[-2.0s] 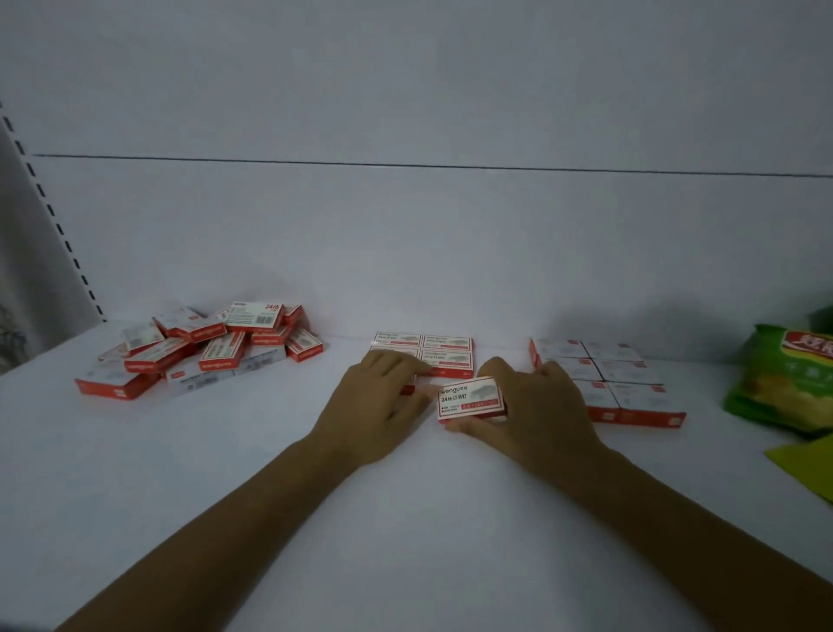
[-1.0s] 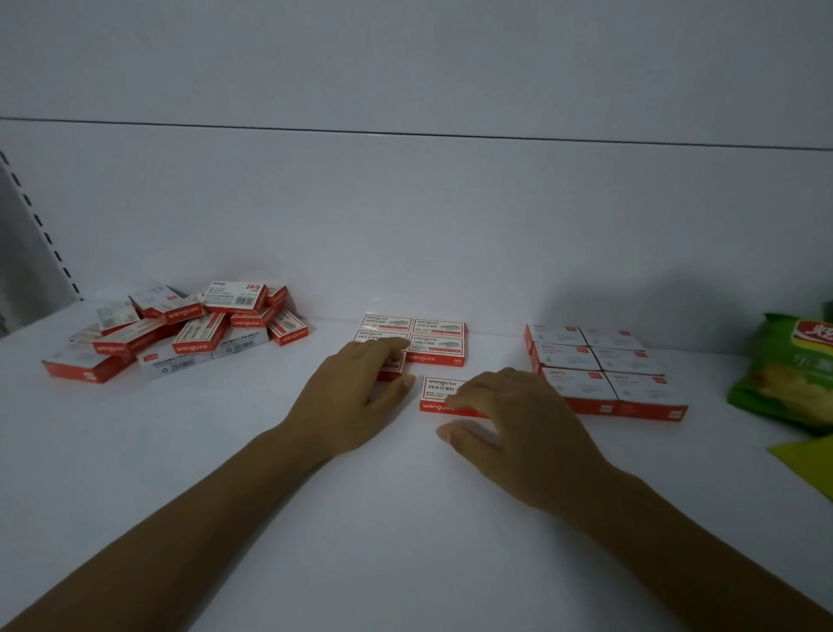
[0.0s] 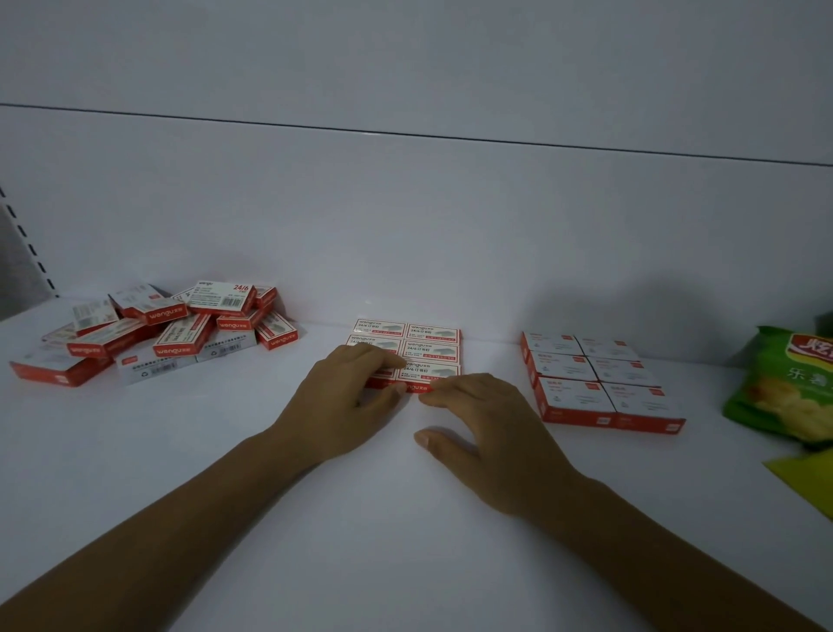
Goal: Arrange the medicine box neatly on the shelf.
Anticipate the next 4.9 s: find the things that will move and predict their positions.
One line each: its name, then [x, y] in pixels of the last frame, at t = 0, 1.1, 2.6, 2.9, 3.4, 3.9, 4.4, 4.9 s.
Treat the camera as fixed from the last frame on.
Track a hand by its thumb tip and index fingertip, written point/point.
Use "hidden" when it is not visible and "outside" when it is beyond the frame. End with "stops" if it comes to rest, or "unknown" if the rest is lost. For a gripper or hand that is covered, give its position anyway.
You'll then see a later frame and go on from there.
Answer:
small red and white box: [220, 296] [220, 296] [150, 344] [107, 334] [136, 361] [138, 376] [322, 454] [328, 419]
left hand: [403, 386]/[403, 362] [167, 382]/[196, 332] [105, 332]/[124, 319] [47, 320]/[115, 299] [113, 348]/[139, 337] [95, 365]/[132, 364] [308, 481]/[323, 365] [312, 472]/[318, 375]
right hand: [416, 428]/[417, 391] [206, 369]/[234, 343] [120, 366]/[150, 314] [91, 325]/[129, 334] [132, 322]/[143, 346] [132, 415]/[180, 343] [318, 480]/[354, 402] [336, 478]/[343, 418]

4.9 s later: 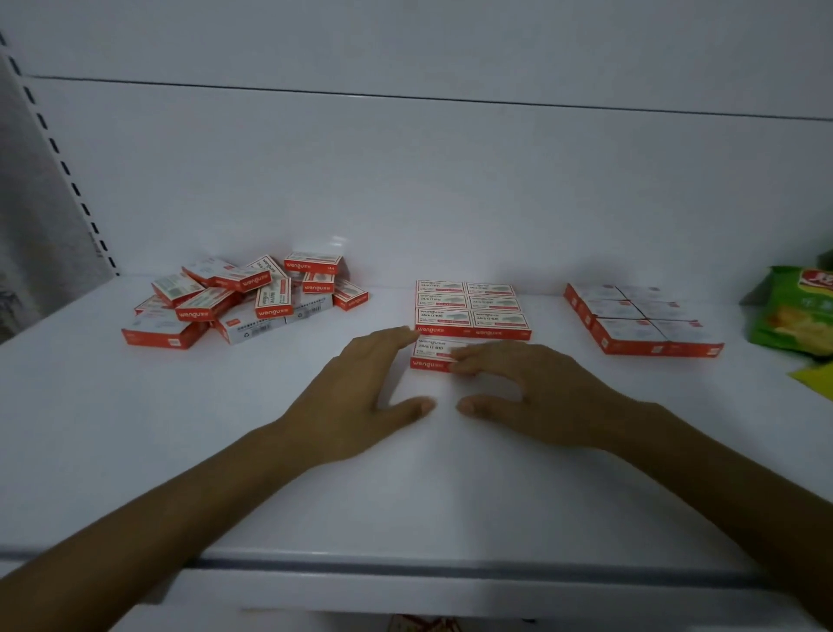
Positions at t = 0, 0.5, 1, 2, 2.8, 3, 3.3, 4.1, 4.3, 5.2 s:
small red and white box: [273, 296] [273, 296] [273, 296] [273, 296] [322, 299] [313, 297] [285, 295] [286, 338] [330, 329] [554, 308]
left hand: [435, 397]/[421, 320] [435, 397]/[436, 336] [436, 384]/[434, 331] [252, 368]/[261, 300] [206, 328]/[216, 275] [195, 327]/[208, 274] [182, 304]/[172, 250] [203, 362]/[217, 296] [272, 350]/[277, 268] [564, 313]/[548, 286]
right hand: [458, 400]/[444, 356] [455, 360]/[447, 336] [461, 351]/[449, 337] [324, 350]/[319, 303] [278, 309]/[267, 287] [281, 309]/[270, 293] [214, 292]/[210, 275] [233, 336]/[231, 333] [289, 305]/[281, 315] [574, 305]/[582, 295]

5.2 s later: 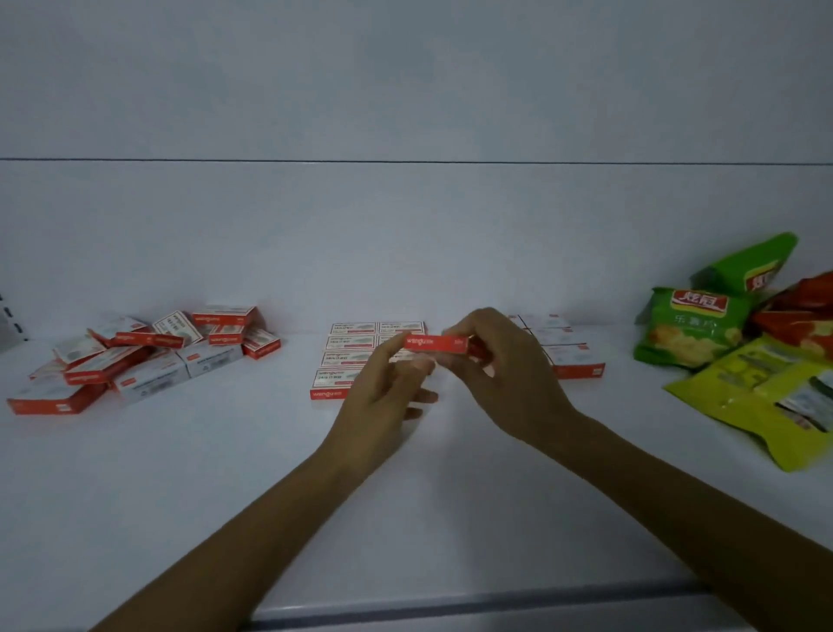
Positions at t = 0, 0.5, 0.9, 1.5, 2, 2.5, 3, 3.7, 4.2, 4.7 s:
small red and white box: [439, 344] [429, 372] [407, 391] [423, 369] [398, 382] stops
small red and white box: [108, 364] [108, 364] [108, 364] [108, 364] [108, 364] [108, 364] [108, 364] [105, 368] outside outside
left hand: [423, 352]/[423, 326] [403, 356]/[417, 342] [419, 347]/[439, 352] [356, 358]/[362, 367] [361, 410]/[362, 395] [368, 407]/[367, 387] [189, 423]/[203, 363] [12, 410]/[33, 359] outside outside
right hand: [441, 343]/[450, 333] [428, 391]/[432, 359] [429, 389]/[418, 347] [424, 374]/[430, 359] [387, 398]/[394, 368] [384, 394]/[403, 376] [215, 403]/[232, 357] [116, 385]/[108, 374] outside outside

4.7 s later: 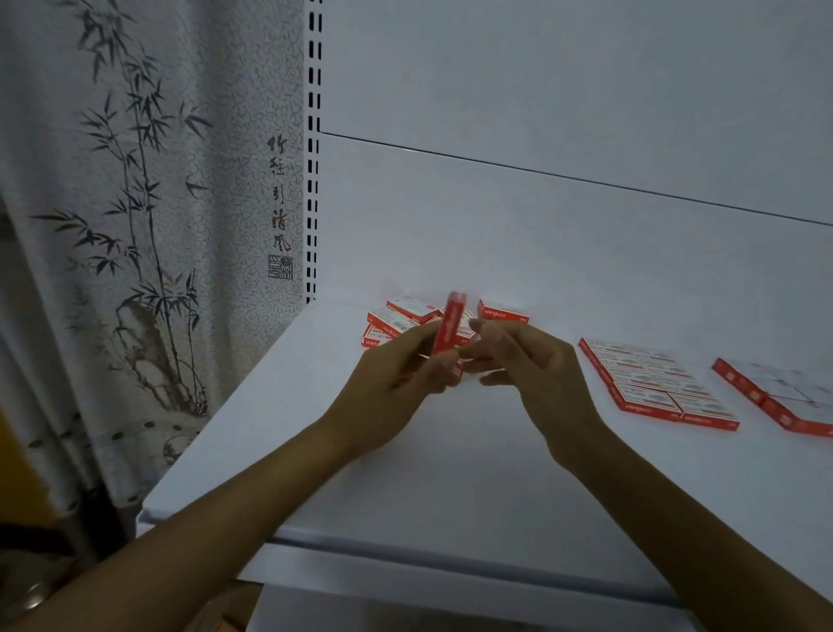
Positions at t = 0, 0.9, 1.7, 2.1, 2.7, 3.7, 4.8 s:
small red and white box: [450, 326] [490, 344] [700, 426] [687, 438] [683, 426] [697, 428] [668, 423]
left hand: [456, 349]/[465, 331] [475, 359]/[489, 343] [731, 435]/[664, 363] [721, 469]/[655, 394] [737, 473]/[642, 397] [725, 455]/[669, 390] [640, 417]/[627, 350]
right hand: [489, 327]/[468, 321] [465, 365]/[480, 320] [693, 437]/[677, 383] [717, 456]/[687, 426] [719, 469]/[675, 418] [733, 451]/[692, 390] [645, 411]/[655, 341]

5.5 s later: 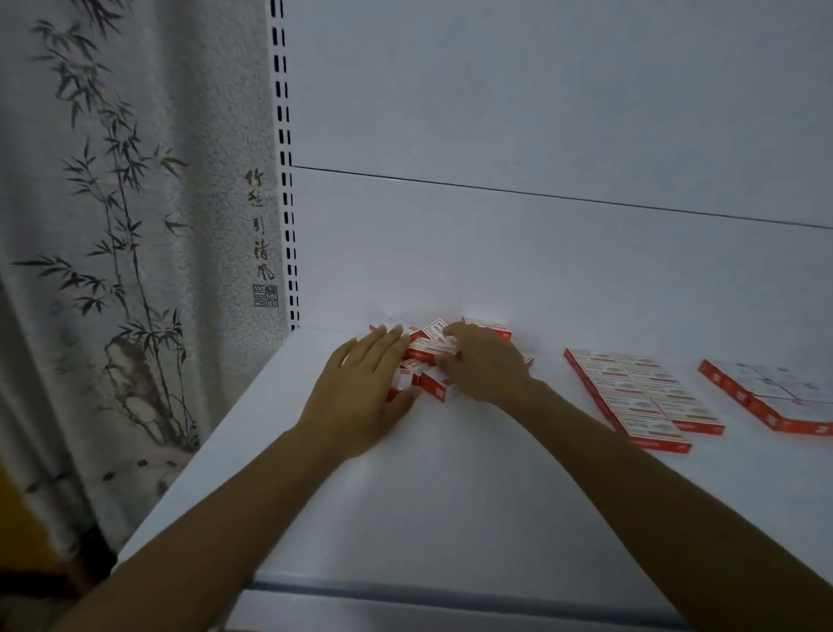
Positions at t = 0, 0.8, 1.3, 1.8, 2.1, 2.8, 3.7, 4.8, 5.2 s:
small red and white box: [431, 349] [443, 376] [443, 383] [522, 368] [671, 398] [727, 443] [704, 437] [715, 439] [715, 439]
left hand: [416, 385]/[405, 339] [424, 394]/[421, 353] [425, 398]/[419, 357] [502, 394]/[499, 344] [661, 421]/[653, 350] [705, 464]/[670, 410] [702, 468]/[673, 412] [556, 435]/[535, 370] [434, 425]/[418, 365]
right hand: [439, 352]/[446, 330] [443, 393]/[459, 342] [443, 405]/[459, 354] [530, 388]/[542, 344] [681, 426]/[700, 377] [739, 451]/[722, 406] [720, 445]/[709, 427] [575, 432]/[580, 354] [438, 411]/[446, 357]

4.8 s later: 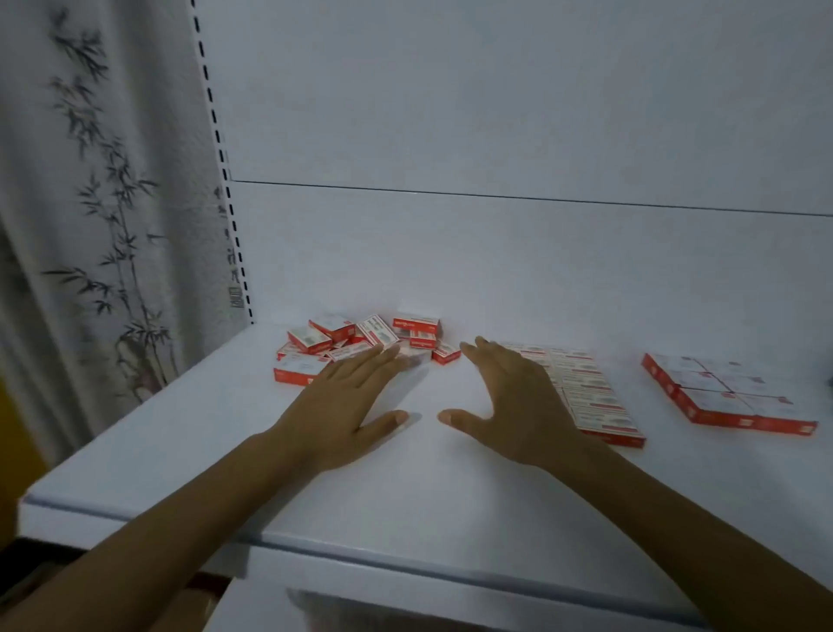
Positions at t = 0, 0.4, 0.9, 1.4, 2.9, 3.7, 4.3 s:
white box with red sides: [355, 364] [355, 364] [367, 384] [370, 361] [526, 385] [730, 449] [710, 426]
left hand: [407, 409]/[411, 352] [305, 399]/[313, 349] [342, 399]/[354, 347] [333, 372]/[330, 309] [523, 376]/[534, 358] [761, 463]/[753, 413] [754, 472]/[721, 410]
right hand: [438, 408]/[461, 338] [331, 391]/[353, 344] [357, 395]/[368, 354] [338, 379]/[372, 359] [501, 417]/[519, 341] [744, 471]/[737, 421] [735, 436]/[746, 414]

